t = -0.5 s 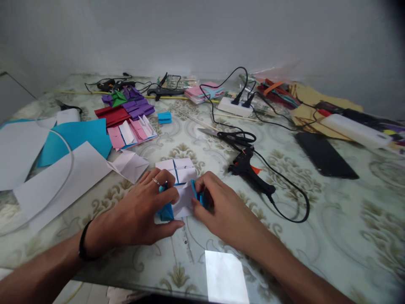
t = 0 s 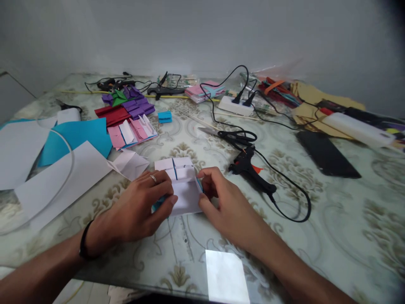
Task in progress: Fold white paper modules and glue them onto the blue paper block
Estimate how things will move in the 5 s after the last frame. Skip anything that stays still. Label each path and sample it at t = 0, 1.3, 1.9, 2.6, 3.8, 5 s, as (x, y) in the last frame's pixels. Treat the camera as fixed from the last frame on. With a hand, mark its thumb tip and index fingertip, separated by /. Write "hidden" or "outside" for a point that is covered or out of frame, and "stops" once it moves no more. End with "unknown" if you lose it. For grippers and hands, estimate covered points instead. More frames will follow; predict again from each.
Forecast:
blue and white folded paper block: (178, 187) (172, 198) (172, 196) (172, 196) (169, 192) (170, 198)
left hand: (174, 196)/(170, 205) (160, 196)/(171, 186) (156, 193)/(166, 179) (160, 188)/(170, 171) (148, 168)/(155, 153) (153, 170)/(157, 151)
right hand: (202, 195)/(196, 181) (177, 205)/(167, 194) (186, 196)/(178, 185) (185, 201)/(178, 193) (196, 206)/(188, 211) (204, 209)/(194, 213)

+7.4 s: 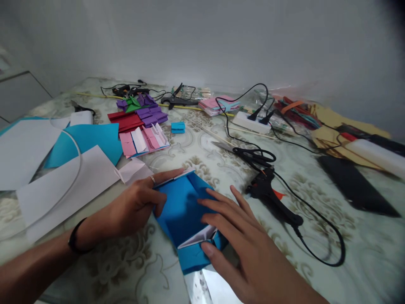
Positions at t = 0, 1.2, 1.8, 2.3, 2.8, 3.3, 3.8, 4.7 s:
left hand: (157, 200)/(161, 221) (171, 205)/(187, 176) (179, 233)/(195, 203) (182, 239)/(196, 203) (181, 236)/(199, 209) (185, 244)/(200, 206) (172, 193)/(172, 159) (175, 198)/(174, 180)
right hand: (205, 239)/(200, 225) (213, 225)/(205, 212) (200, 229)/(193, 225) (201, 224)/(197, 209) (203, 223)/(203, 208) (207, 220)/(209, 206) (217, 207)/(223, 192) (214, 199)/(212, 184)

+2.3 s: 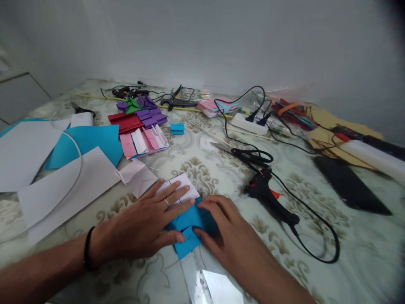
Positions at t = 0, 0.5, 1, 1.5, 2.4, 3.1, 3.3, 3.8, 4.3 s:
blue and white folded paper block: (187, 215) (188, 214) (188, 214) (191, 212) (188, 214) (193, 218) (190, 220) (186, 218) (188, 182)
left hand: (182, 239)/(196, 203) (182, 235)/(199, 209) (185, 243)/(199, 206) (172, 194)/(172, 160) (175, 198)/(174, 181) (179, 200)/(182, 188) (178, 200)/(180, 192) (174, 194)/(175, 178) (177, 160)/(177, 147)
right hand: (201, 224)/(196, 209) (202, 223)/(203, 208) (206, 219)/(208, 206) (216, 206)/(222, 192) (214, 198)/(211, 184) (216, 199)/(212, 178) (215, 199)/(209, 182) (205, 200)/(201, 178) (205, 166)/(203, 155)

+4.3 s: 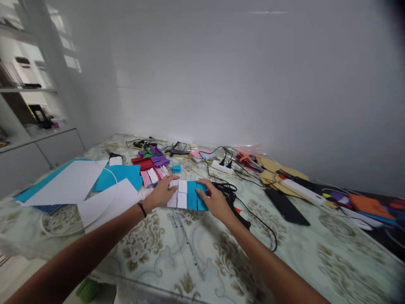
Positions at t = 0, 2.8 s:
left hand: (181, 185)/(180, 178) (218, 247)/(229, 215)
right hand: (196, 189)/(195, 184) (219, 216)/(186, 187)

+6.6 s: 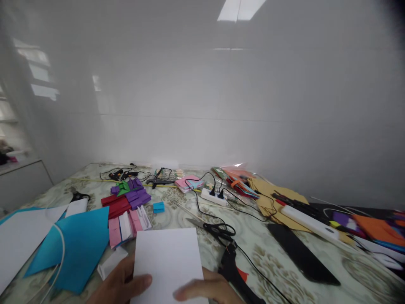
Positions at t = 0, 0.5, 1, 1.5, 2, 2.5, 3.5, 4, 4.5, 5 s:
long white paper sheet: (168, 266) (162, 275) (170, 273) (167, 279) (171, 270) (165, 294) (167, 296) (169, 293) (169, 297) (166, 296)
left hand: (153, 274)/(164, 259) (150, 270)/(156, 260) (150, 265)/(160, 257) outside (164, 300)/outside (162, 294)/(165, 274) (160, 296)/(163, 282) (159, 293)/(163, 281) (157, 290)/(162, 279) (158, 289)/(162, 276)

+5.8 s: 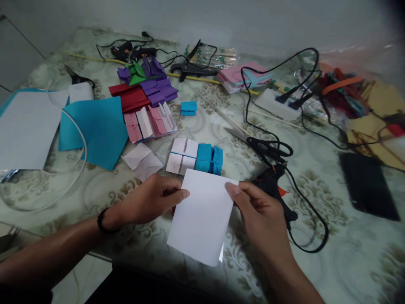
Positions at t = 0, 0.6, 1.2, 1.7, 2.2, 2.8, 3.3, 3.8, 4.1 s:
long white paper sheet: (202, 216) (198, 219) (198, 221) (199, 221) (200, 222) (200, 227) (199, 225) (201, 218) (202, 210)
left hand: (189, 192)/(172, 206) (187, 187)/(190, 180) (187, 188)/(178, 196) (188, 188)/(178, 198) (188, 189)/(178, 198) (188, 189)/(194, 185) (187, 187)/(192, 182) (187, 187)/(191, 167) (191, 199)/(190, 188)
right hand: (227, 184)/(226, 199) (221, 188)/(226, 206) (214, 193)/(218, 208) (215, 193)/(221, 210) (215, 193)/(223, 211) (217, 190)/(222, 208) (221, 187)/(225, 209) (216, 190)/(215, 204) (220, 187)/(219, 202)

